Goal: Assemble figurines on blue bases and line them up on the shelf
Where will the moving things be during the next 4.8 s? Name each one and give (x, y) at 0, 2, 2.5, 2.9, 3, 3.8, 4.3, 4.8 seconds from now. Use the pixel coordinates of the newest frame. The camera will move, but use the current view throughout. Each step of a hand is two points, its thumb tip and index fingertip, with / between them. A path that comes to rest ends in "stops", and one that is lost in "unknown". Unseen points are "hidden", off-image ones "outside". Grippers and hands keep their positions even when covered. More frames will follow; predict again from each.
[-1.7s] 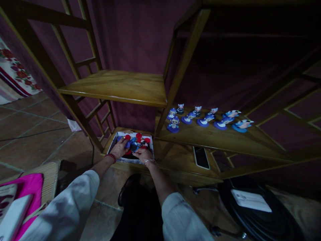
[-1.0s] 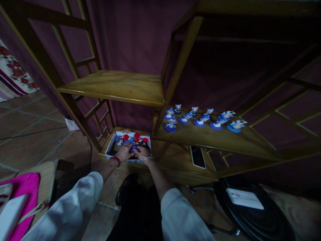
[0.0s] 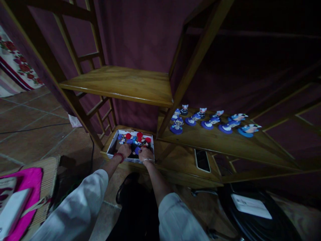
left hand: (129, 148)/(131, 148) (126, 145)/(126, 143) (126, 144)/(123, 141) (126, 146)/(128, 145) (126, 145)/(128, 146) unknown

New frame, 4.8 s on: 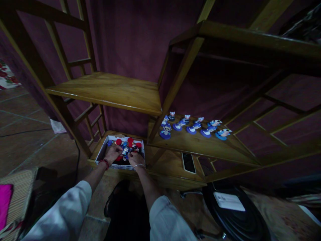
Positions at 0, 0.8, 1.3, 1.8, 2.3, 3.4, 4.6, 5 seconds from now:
small white figurine on a blue base: (127, 153) (128, 153) (131, 168) (154, 233) hidden outside outside outside
left hand: (122, 151)/(122, 150) (124, 157)/(128, 152) (132, 176)/(133, 160) outside/(148, 213) unknown
right hand: (129, 154)/(128, 157) (128, 152)/(128, 154) (131, 169)/(131, 170) outside/(153, 229) unknown

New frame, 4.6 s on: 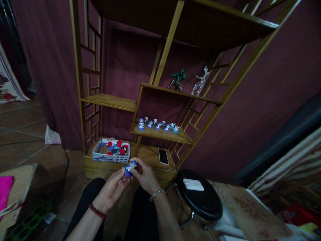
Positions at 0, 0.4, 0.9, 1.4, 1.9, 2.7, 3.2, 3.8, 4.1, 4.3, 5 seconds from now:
small white figurine on a blue base: (130, 168) (133, 165) (135, 161) (135, 160) (134, 161) (133, 163) (134, 163) (134, 160) (134, 160) (135, 160) (138, 159)
left hand: (127, 170)/(129, 169) (129, 166)/(132, 167) (131, 161)/(134, 163) (130, 160)/(134, 162) (129, 161)/(134, 162) (128, 163)/(132, 164) (128, 163)/(132, 164) (131, 163)/(132, 159) (131, 163)/(132, 160) (132, 162)/(134, 162) (134, 163)/(137, 157)
right hand: (132, 170)/(130, 161) (135, 166)/(133, 159) (137, 162)/(136, 154) (136, 161)/(135, 154) (136, 164)/(134, 156) (135, 165)/(132, 158) (135, 165)/(132, 156) (136, 160)/(133, 153) (135, 161)/(132, 154) (136, 161)/(133, 154) (141, 161)/(137, 150)

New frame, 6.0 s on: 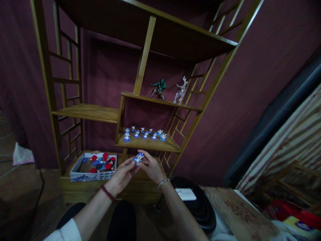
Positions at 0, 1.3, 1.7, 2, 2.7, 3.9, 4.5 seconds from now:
small white figurine on a blue base: (138, 159) (138, 137) stops
left hand: (135, 163)/(136, 158) (135, 150)/(138, 141) (135, 150)/(137, 140) (134, 151)/(137, 140) (134, 150)/(136, 140) (134, 153)/(135, 140) (134, 154)/(135, 140)
right hand: (137, 164)/(137, 152) (136, 141)/(139, 132) (137, 142)/(138, 133) (137, 142)/(136, 136) stops

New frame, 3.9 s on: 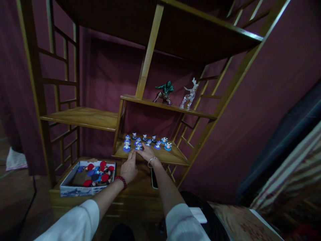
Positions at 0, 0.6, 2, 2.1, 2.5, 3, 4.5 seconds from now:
left hand: (134, 166)/(136, 150) (133, 167)/(136, 150) (132, 169)/(136, 151) (132, 169)/(136, 151) (132, 169)/(136, 151) (133, 168)/(136, 151) (106, 204)/(108, 195)
right hand: (137, 150)/(138, 146) (137, 150)/(139, 146) (143, 156)/(142, 148) (143, 156)/(142, 148) (142, 156)/(141, 147) (142, 156)/(141, 147) (107, 197)/(104, 197)

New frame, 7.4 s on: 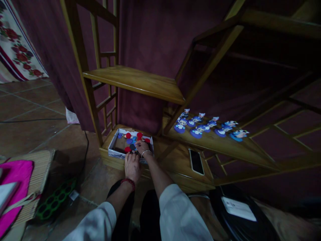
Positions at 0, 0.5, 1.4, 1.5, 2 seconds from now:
small white figurine on a blue base: (129, 141) (140, 146) (138, 154) (137, 154) (133, 154)
left hand: (138, 163)/(140, 158) (136, 162)/(138, 153) (137, 159)/(135, 152) (137, 159)/(135, 152) (135, 157)/(132, 151)
right hand: (137, 146)/(135, 145) (138, 148)/(138, 144) (141, 160)/(138, 154) (139, 161)/(137, 155) (137, 158)/(135, 151)

